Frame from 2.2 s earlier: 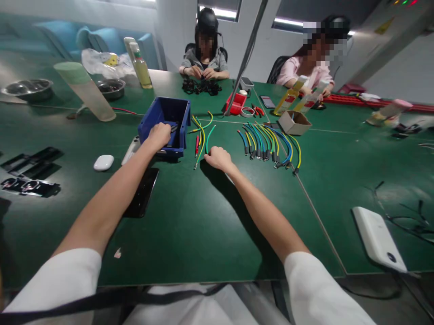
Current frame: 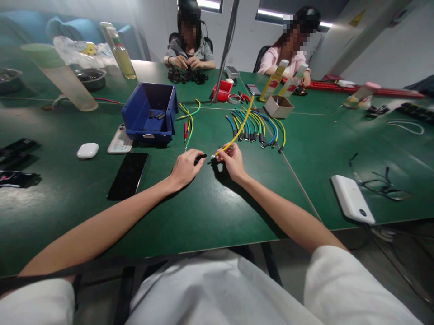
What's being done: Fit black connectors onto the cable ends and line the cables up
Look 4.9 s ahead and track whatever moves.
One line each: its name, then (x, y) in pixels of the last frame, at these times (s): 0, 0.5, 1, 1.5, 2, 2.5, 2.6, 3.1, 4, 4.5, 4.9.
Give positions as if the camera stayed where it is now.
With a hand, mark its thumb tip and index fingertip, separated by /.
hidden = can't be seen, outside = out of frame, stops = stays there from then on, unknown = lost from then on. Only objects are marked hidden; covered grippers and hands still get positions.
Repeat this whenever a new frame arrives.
short yellow-green cable: (240, 130) (241, 133) (244, 137) (250, 135) (251, 135) (251, 134) (251, 134) (249, 134) stops
black connector sleeve: (201, 156) (204, 161) (207, 166) stops
left hand: (204, 159)/(205, 157) (205, 165)/(207, 163) (208, 170)/(209, 168) stops
right hand: (219, 151)/(226, 148) (220, 156)/(226, 152) (221, 156)/(227, 153) (220, 157)/(227, 154) (218, 158)/(226, 155) (218, 158)/(226, 155) (218, 159)/(226, 155) (217, 159)/(225, 155) (216, 160)/(223, 156) stops

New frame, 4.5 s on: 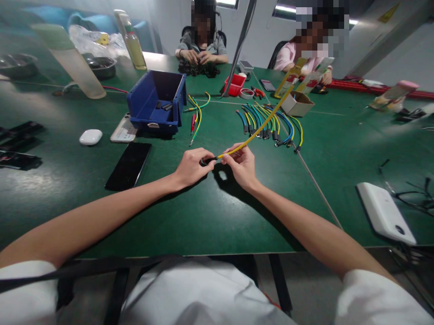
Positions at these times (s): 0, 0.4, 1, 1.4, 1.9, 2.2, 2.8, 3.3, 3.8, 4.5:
short yellow-green cable: (264, 124) (265, 125) (264, 124) (264, 128) (260, 127) (261, 127) (260, 128) (260, 130) (258, 131) (258, 134)

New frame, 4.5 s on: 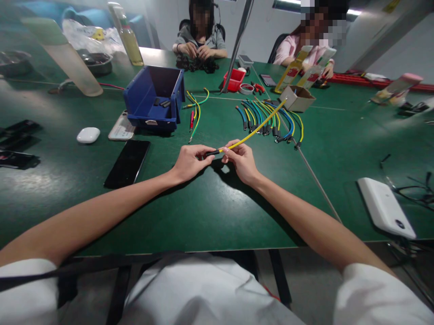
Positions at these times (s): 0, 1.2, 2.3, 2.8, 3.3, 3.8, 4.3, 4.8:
short yellow-green cable: (258, 129) (260, 132) (257, 131) (255, 130) (255, 131) (254, 132) (246, 126) (238, 122)
black connector sleeve: (212, 153) (212, 153) (213, 153) (220, 155) (221, 158) stops
left hand: (214, 158)/(217, 153) (214, 158)/(216, 152) (214, 159)/(218, 153) (214, 165)/(224, 157) (217, 169)/(228, 163) (219, 161)/(226, 162) (220, 162)/(222, 160) (220, 164)/(223, 159)
right hand: (223, 149)/(227, 149) (222, 150)/(228, 150) (222, 150)/(228, 149) (226, 145)/(232, 147) (228, 145)/(233, 150) (228, 145)/(233, 149) (227, 146)/(227, 139) (225, 148)/(225, 137)

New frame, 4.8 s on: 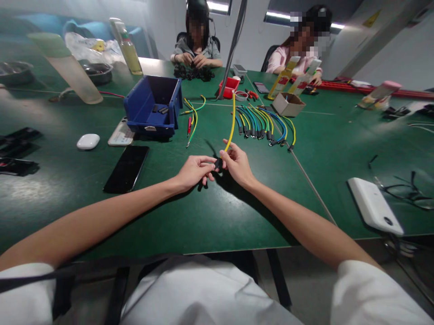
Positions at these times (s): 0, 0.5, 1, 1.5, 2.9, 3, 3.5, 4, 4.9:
short yellow-green cable: (233, 127) (236, 121) (245, 115) (277, 107) (292, 126) stops
black connector sleeve: (219, 162) (218, 163) (231, 153) (261, 140) hidden hidden hidden hidden hidden
right hand: (221, 152)/(221, 141) (217, 154)/(223, 137) (233, 143)/(237, 129) (265, 131)/(266, 129) (289, 141)/(292, 142) (289, 140)/(292, 141) (288, 139)/(290, 141) (290, 140)/(291, 140) (288, 140)/(288, 137)

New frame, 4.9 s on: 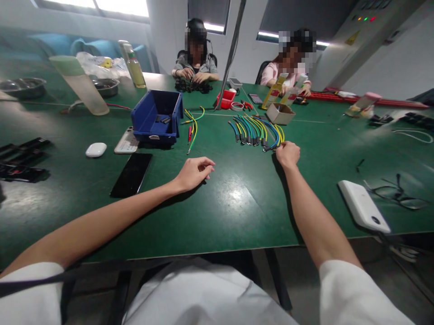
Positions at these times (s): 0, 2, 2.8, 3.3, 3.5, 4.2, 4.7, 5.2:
long yellow-green cable: (197, 127) (197, 127) (197, 127) (198, 127) (200, 127) (205, 123) (208, 120) (207, 120)
black connector sleeve: hidden hidden hidden hidden hidden hidden (162, 116) (188, 144)
right hand: (282, 147)/(281, 144) (241, 147)/(240, 145) (204, 139)/(205, 140) (195, 136)/(200, 139) (198, 133)/(201, 137) (207, 126)/(206, 133) stops

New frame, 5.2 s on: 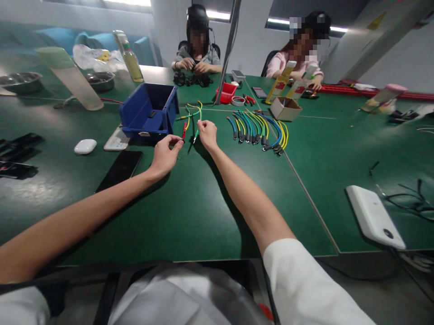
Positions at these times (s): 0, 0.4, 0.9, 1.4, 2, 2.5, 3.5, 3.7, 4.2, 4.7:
long yellow-green cable: (201, 116) (203, 113) (203, 111) (204, 110) (228, 123) (243, 121) (257, 122) (261, 117) (265, 116) (265, 114)
black connector sleeve: (178, 142) (183, 148) (180, 147) (178, 147) (185, 150) (190, 153) stops
left hand: (182, 142)/(182, 142) (187, 149)/(187, 149) (184, 149)/(184, 147) (180, 146)/(179, 146) (188, 152)/(187, 151) (192, 157)/(191, 153) stops
right hand: (200, 120)/(198, 129) (201, 118)/(198, 123) (187, 122)/(195, 120) (183, 137)/(196, 127) (201, 148)/(215, 141) (205, 146)/(218, 142) stops

